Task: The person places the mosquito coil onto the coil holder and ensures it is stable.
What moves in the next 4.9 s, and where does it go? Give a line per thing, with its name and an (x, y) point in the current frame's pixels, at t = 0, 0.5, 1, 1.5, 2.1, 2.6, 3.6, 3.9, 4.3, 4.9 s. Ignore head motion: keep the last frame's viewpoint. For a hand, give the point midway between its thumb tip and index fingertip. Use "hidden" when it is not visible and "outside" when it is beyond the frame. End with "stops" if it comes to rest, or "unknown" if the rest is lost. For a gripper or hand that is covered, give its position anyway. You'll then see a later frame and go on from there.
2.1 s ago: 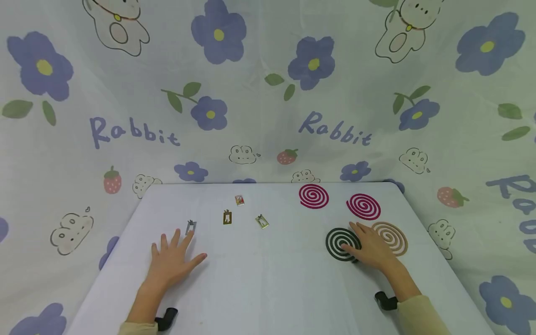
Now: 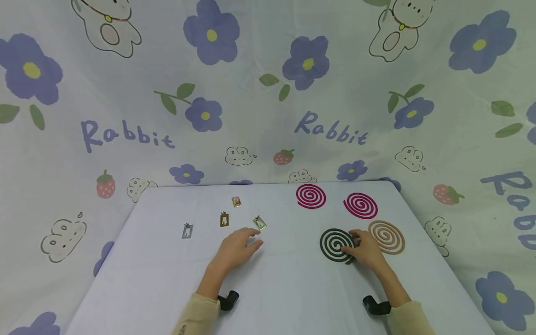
dark green mosquito coil: (338, 245) (338, 245) (338, 245) (336, 244) (336, 244) (337, 245) (337, 246) (336, 245) (332, 247) (325, 245)
left hand: (256, 241) (267, 241) (279, 241) (292, 244) (301, 243) (310, 243) (318, 247) (320, 246) (319, 245) (309, 241)
right hand: (344, 244) (344, 244) (344, 245) (343, 243) (344, 243) (344, 243) (344, 244) (344, 245) (341, 244) (333, 245)

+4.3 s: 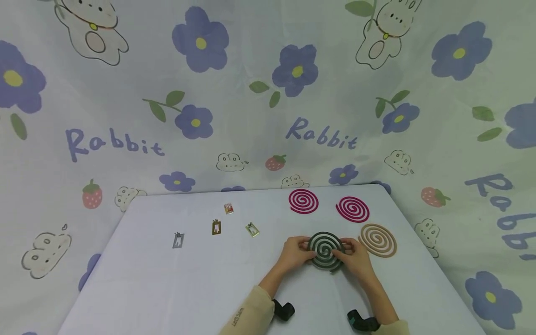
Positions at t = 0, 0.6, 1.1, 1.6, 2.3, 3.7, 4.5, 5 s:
dark green mosquito coil: (325, 251) (317, 250) (313, 252) (307, 252) (293, 254) (271, 252) (263, 243) (258, 236)
left hand: (312, 250) (302, 246) (301, 249) (295, 251) (281, 254) (260, 251) (251, 241) (247, 235)
right hand: (333, 248) (326, 249) (319, 248) (310, 252) (295, 254) (272, 249) (262, 241) (257, 232)

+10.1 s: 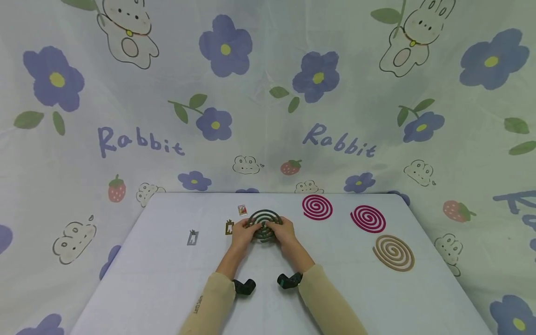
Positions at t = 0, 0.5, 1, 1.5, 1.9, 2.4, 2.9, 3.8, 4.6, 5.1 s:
left hand: (253, 224) (252, 223) (252, 224) (252, 226) (252, 227) (252, 227) (252, 227) (252, 226) (248, 235) (246, 249)
right hand: (263, 224) (262, 223) (262, 224) (262, 225) (263, 226) (263, 225) (262, 225) (268, 227) (283, 241) (301, 252)

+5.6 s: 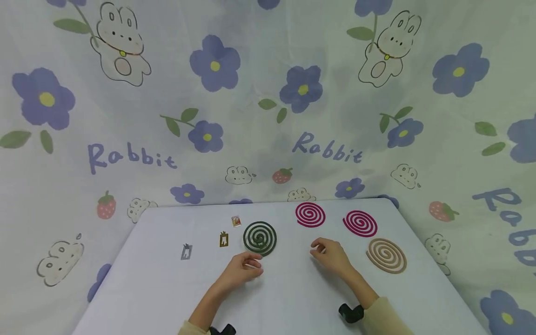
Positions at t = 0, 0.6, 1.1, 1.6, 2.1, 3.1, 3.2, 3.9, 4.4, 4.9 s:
magenta mosquito coil: (311, 215) (311, 215) (310, 214) (310, 213) (311, 215) (311, 226) (311, 227) (311, 240) (310, 248) (312, 254)
left hand: (257, 267) (277, 271) (288, 272) (290, 268) (293, 266) (296, 259) (295, 258) (293, 255) (293, 251) (293, 248)
right hand: (307, 252) (315, 238) (313, 227) (311, 226) (310, 230) (310, 243) (310, 244) (311, 258) (311, 266) (314, 273)

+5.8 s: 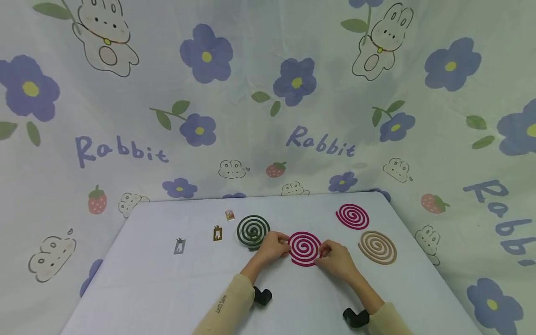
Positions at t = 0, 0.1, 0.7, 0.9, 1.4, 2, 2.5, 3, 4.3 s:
magenta mosquito coil: (305, 248) (305, 248) (306, 249) (306, 249) (304, 250) (298, 253) (290, 257) (280, 261) (243, 265)
left hand: (286, 246) (286, 246) (287, 247) (287, 247) (287, 247) (281, 250) (273, 256) (265, 259) (227, 262)
right hand: (314, 260) (316, 257) (317, 256) (317, 257) (316, 260) (305, 251) (296, 254) (285, 260) (245, 263)

